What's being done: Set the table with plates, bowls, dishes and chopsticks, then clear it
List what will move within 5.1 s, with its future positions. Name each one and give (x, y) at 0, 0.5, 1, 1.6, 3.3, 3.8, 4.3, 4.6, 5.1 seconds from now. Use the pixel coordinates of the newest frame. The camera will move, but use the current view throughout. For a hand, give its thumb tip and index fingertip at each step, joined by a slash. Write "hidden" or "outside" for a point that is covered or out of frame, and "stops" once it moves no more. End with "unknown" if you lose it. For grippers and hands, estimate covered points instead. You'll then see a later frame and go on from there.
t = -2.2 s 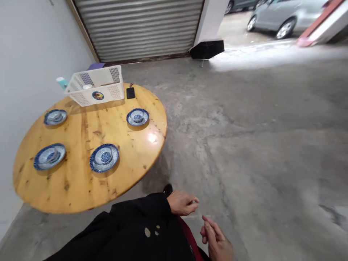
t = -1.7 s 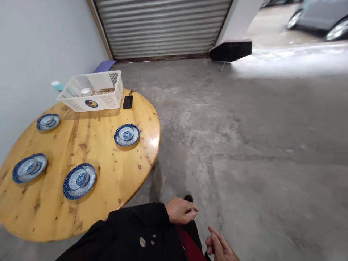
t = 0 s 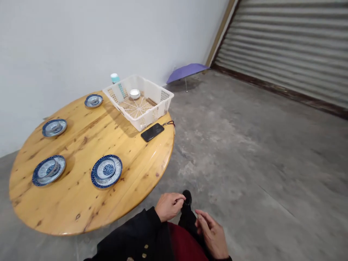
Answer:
stack of small white dishes: (135, 94) (135, 94) (135, 94) (135, 94) hidden hidden (142, 109) (158, 132) (167, 146)
left hand: (182, 200)/(188, 200) (203, 163)/(203, 162) (175, 147)/(175, 147) (160, 136)/(159, 141) unknown
right hand: (198, 214)/(194, 212) (224, 158)/(218, 161) (195, 125)/(191, 128) (148, 86)/(147, 86) unknown

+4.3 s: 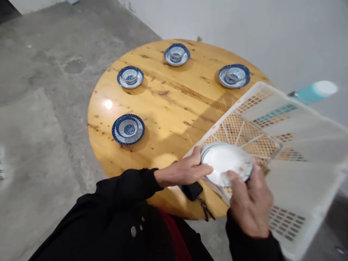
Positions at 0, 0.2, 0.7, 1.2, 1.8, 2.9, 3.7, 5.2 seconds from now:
stack of small white dishes: (226, 164) (177, 190) (154, 209) (153, 260) (121, 254) (49, 169) (82, 121) (168, 87)
left hand: (217, 170)/(215, 153) (170, 194)/(177, 178) (145, 216)/(154, 196) outside/(154, 245) outside/(122, 236) (37, 174)/(52, 164) (71, 119)/(86, 116) (163, 84)/(167, 85)
right hand: (233, 171)/(240, 154) (183, 196)/(192, 183) (160, 218)/(168, 199) outside/(169, 246) outside/(134, 239) (54, 175)/(61, 161) (85, 127)/(94, 118) (164, 90)/(169, 90)

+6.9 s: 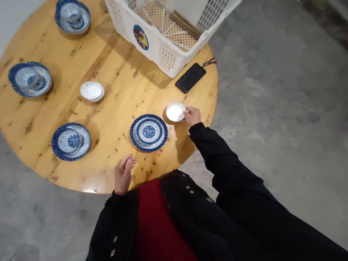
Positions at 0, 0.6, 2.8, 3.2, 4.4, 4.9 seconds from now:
small white dish: (176, 112) (168, 107) (169, 108) hidden (173, 113) (173, 113)
left hand: (131, 159)/(133, 156) (138, 166)/(138, 163) (142, 169)/(142, 165) (143, 168)/(143, 165) (111, 165)/(117, 162) (87, 171)/(94, 166)
right hand: (184, 113)/(181, 109) (177, 107)/(173, 103) (177, 112)/(176, 109) unknown

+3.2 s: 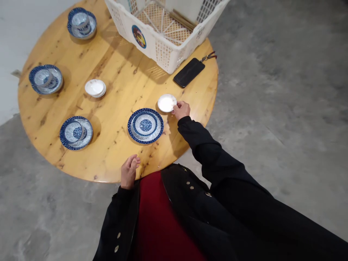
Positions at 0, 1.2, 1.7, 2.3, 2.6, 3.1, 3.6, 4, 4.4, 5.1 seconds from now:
small white dish: hidden hidden hidden (103, 93) (111, 144) (113, 146) (115, 143) stops
left hand: (136, 158)/(138, 156) (108, 155)/(115, 152) (88, 159)/(94, 156) (95, 155)/(102, 152) (94, 154)/(104, 155) (104, 151)/(104, 155) (106, 148)/(105, 153) (105, 148)/(104, 152) stops

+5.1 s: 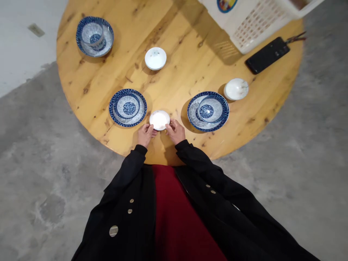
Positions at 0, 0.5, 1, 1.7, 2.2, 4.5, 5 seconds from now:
left hand: (153, 125)/(152, 128) (153, 125)/(152, 129) (151, 126)/(151, 130) (142, 156)/(143, 158) (98, 168)/(104, 166) (47, 54)/(56, 64) (52, 40)/(61, 51)
right hand: (166, 125)/(166, 121) (166, 125)/(166, 121) (169, 126)/(169, 123) (165, 151)/(162, 149) (134, 162)/(134, 158) unknown

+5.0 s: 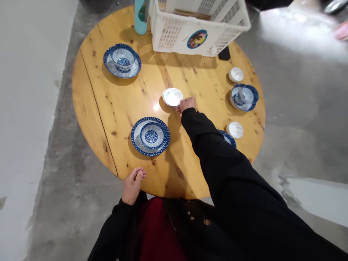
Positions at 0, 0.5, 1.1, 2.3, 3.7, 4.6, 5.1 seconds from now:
small white dish: hidden (192, 103) (182, 148) (179, 144) stops
left hand: (144, 171)/(144, 171) (165, 171)/(163, 171) (180, 155)/(178, 160) (181, 151)/(178, 157) (160, 190)/(158, 190) (78, 195)/(84, 193) (72, 168)/(80, 168)

